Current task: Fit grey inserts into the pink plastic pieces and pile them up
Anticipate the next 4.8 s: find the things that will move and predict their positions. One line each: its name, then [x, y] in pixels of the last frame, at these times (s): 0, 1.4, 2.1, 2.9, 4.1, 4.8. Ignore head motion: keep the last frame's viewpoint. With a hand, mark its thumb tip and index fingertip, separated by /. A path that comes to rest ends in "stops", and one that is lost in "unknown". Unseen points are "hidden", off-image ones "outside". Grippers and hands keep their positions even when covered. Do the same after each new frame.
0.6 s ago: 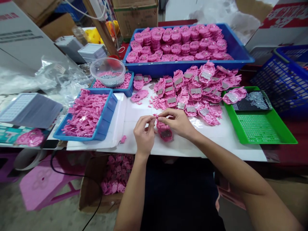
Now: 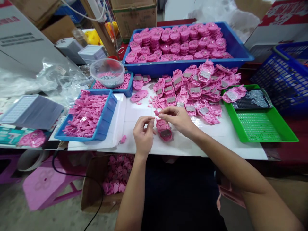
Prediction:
small pink plastic clip: [157, 114] [161, 116] [156, 115] [154, 120] [159, 121] [158, 120]
right hand: [158, 115]/[159, 115] [160, 112]/[163, 113] [158, 117]/[158, 117] [155, 122]/[157, 123] [162, 120]/[160, 122] [163, 120]/[161, 122]

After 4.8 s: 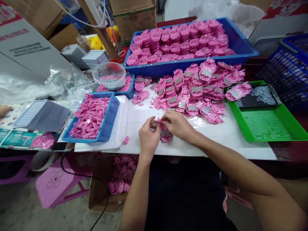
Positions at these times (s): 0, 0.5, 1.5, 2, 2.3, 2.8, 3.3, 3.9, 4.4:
pink plastic shell with grey insert: [165, 132] [162, 131] [155, 123] [157, 123] [156, 123] [163, 114] [197, 86] hidden hidden
pink plastic shell with grey insert: [141, 98] [141, 98] [141, 98] [141, 98] [141, 98] [141, 98] [145, 97] [150, 115] [151, 132]
left hand: [159, 124]/[156, 117] [158, 122]/[153, 117] [154, 125]/[152, 121] [155, 124]/[154, 120] [153, 124]/[152, 121] [158, 113]/[157, 109] [144, 102]/[144, 98] [143, 115]/[146, 110] [145, 121]/[147, 120]
right hand: [165, 120]/[163, 123] [162, 120]/[159, 119] [157, 123]/[153, 120] [160, 122]/[155, 124] [159, 123]/[155, 124] [168, 110]/[164, 110] [195, 84]/[192, 83] [165, 111]/[157, 110] [150, 107]/[151, 107]

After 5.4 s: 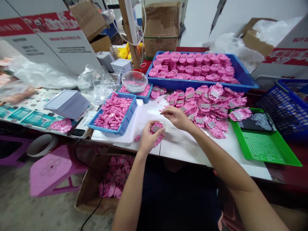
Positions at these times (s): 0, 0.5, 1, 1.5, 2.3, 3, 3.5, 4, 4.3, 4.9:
pink plastic shell with grey insert: [157, 131] [155, 126] [163, 127] [160, 130] [162, 132] [161, 128] [160, 126] [157, 128] stops
small pink plastic clip: [137, 138] [137, 138] [137, 138] [137, 138] [137, 138] hidden hidden [157, 118] [155, 121] [156, 121]
left hand: [164, 127]/[158, 122] [153, 123]/[143, 121] [163, 128]/[158, 117] [162, 129]/[164, 124] [166, 126]/[165, 127] unknown
right hand: [163, 115]/[160, 115] [162, 122]/[163, 122] [168, 108]/[169, 109] [160, 122]/[160, 123] [163, 123]/[163, 126] unknown

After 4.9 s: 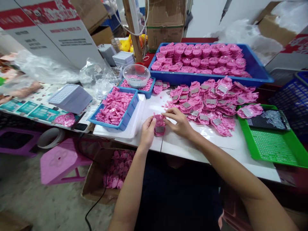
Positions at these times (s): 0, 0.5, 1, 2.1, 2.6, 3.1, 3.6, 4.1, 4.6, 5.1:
pink plastic shell with grey insert: [159, 126] [161, 128] [163, 127] [161, 122] [161, 121] [161, 121] [161, 120] [165, 123] [196, 93] hidden
left hand: [156, 118]/[159, 116] [156, 118]/[160, 118] [159, 119]/[162, 118] [159, 123]/[159, 118] [161, 122]/[159, 116] [160, 123]/[159, 118] [160, 121]/[158, 117] [162, 121]/[161, 118] [164, 122]/[165, 120] [163, 121]/[164, 119]
right hand: [164, 120]/[159, 115] [162, 120]/[158, 117] [163, 120]/[158, 118] [164, 122]/[159, 122] [163, 120]/[160, 117] [164, 120]/[160, 120] [162, 119]/[160, 119] [169, 114]/[165, 117] [195, 83]/[198, 86] [161, 91]/[158, 90]

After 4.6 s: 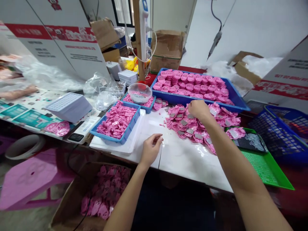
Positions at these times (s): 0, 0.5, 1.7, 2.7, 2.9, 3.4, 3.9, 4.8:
pink plastic shell with grey insert: [157, 106] [157, 105] [171, 146] [156, 140] [157, 141] [158, 144] [158, 146] [154, 140]
left hand: [162, 138]/[162, 136] [161, 137]/[162, 135] [168, 150]/[168, 143] [158, 136]/[154, 131] [159, 137]/[156, 133] [162, 140]/[158, 137] [160, 137]/[154, 140] [157, 132]/[153, 130]
right hand: [189, 105]/[191, 107] [159, 109]/[157, 107] [170, 129]/[165, 127] [159, 130]/[158, 130] [158, 130]/[158, 132] [160, 133]/[162, 137] [159, 135]/[161, 138] [120, 119]/[120, 123]

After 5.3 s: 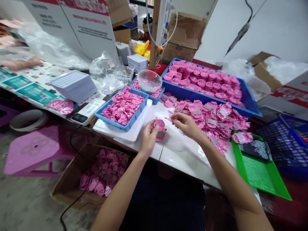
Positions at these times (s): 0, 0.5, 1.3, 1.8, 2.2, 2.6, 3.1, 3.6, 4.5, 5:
pink plastic shell with grey insert: [159, 130] [158, 131] [162, 135] [164, 134] [165, 134] [164, 132] [164, 131] [165, 134] stops
small pink plastic clip: [168, 119] [168, 129] [163, 126] [164, 128] hidden hidden hidden hidden hidden hidden
left hand: [159, 125]/[156, 120] [159, 127]/[156, 122] [160, 127]/[161, 128] [162, 130]/[163, 128] [163, 130]/[164, 127] [162, 131]/[163, 127] [162, 132]/[163, 127] [163, 133]/[163, 130] [163, 133]/[162, 130] [162, 130]/[160, 128]
right hand: [172, 121]/[169, 120] [171, 131]/[165, 129] [166, 129]/[164, 128] [168, 129]/[167, 128] [169, 131]/[166, 129] [168, 133]/[165, 130] [166, 133]/[164, 129] [166, 133]/[164, 133] [170, 132]/[166, 132] [170, 129]/[166, 130]

